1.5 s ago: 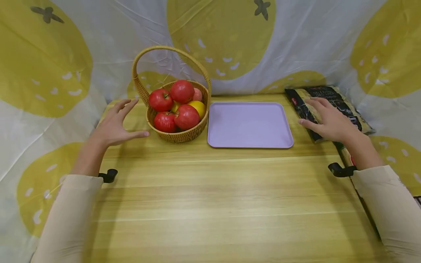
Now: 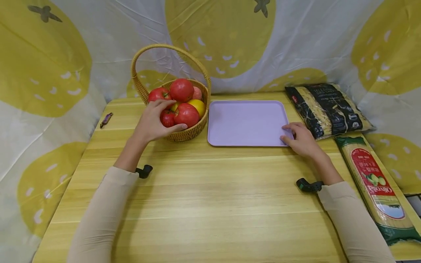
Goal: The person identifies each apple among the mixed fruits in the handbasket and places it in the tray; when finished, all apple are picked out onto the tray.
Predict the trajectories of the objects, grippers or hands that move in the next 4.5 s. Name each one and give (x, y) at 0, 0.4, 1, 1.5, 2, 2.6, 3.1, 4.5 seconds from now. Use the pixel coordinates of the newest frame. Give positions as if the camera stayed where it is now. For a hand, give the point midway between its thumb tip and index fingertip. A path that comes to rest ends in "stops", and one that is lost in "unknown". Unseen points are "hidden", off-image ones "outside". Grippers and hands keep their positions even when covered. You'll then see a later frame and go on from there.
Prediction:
red apple: (187, 115) (187, 115) (187, 115) (187, 113) (192, 110) (221, 104) (233, 109) (232, 108)
left hand: (175, 114) (179, 114) (181, 114) (184, 112) (190, 108) (217, 104) (229, 106) (228, 106)
right hand: (278, 132) (281, 132) (281, 132) (282, 132) (284, 132) (285, 134) (284, 132) (284, 126)

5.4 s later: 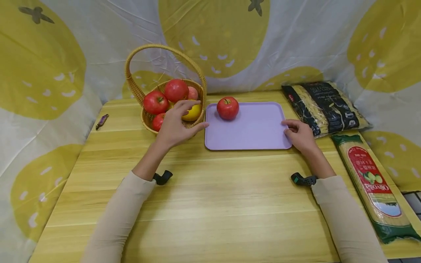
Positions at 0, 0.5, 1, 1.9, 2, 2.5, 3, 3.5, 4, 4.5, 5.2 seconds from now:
red apple: (155, 102) (155, 102) (155, 102) (157, 101) (158, 100) (160, 100) (159, 100) (154, 102) (164, 103) (195, 107) (237, 106)
left hand: (200, 113) (158, 103) (154, 99) (158, 97) (158, 97) (159, 98) (158, 98) (153, 98) (163, 98) (195, 103) (237, 104)

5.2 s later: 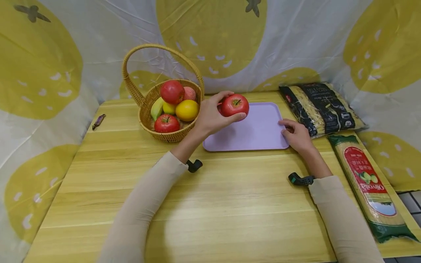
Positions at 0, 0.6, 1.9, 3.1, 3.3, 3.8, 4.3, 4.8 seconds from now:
red apple: (235, 107) (250, 106) (255, 108) stops
left hand: (235, 104) (250, 101) (250, 105) (214, 107) (199, 101) (174, 90) (166, 86) (165, 85)

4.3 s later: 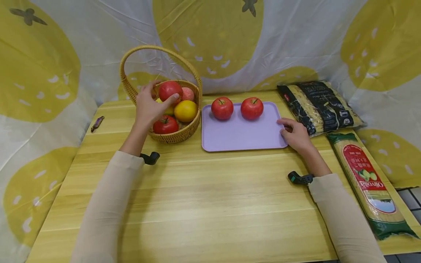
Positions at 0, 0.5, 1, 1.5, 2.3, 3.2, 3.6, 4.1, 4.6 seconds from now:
red apple: (170, 92) (170, 92) (170, 93) (170, 92) (171, 96) (175, 103) (182, 106) (206, 115) (222, 126)
left hand: (164, 87) (163, 86) (168, 84) (167, 85) (171, 90) (173, 97) (181, 101) (205, 113) (220, 125)

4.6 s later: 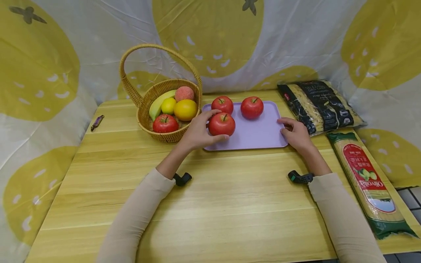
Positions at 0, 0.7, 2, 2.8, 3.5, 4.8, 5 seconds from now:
left hand: (220, 124) (220, 127) (195, 122) (164, 117) (163, 118) (166, 118) (166, 115)

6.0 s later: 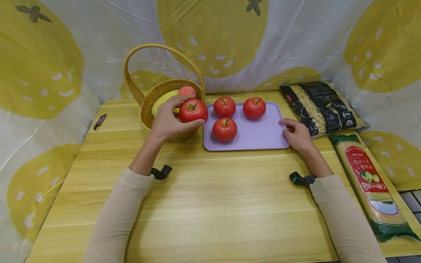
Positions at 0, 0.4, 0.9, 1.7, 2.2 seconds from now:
red apple: (193, 112) (217, 111) (244, 117) (259, 127) (260, 128)
left hand: (194, 109) (218, 108) (246, 115) (258, 125) (259, 125)

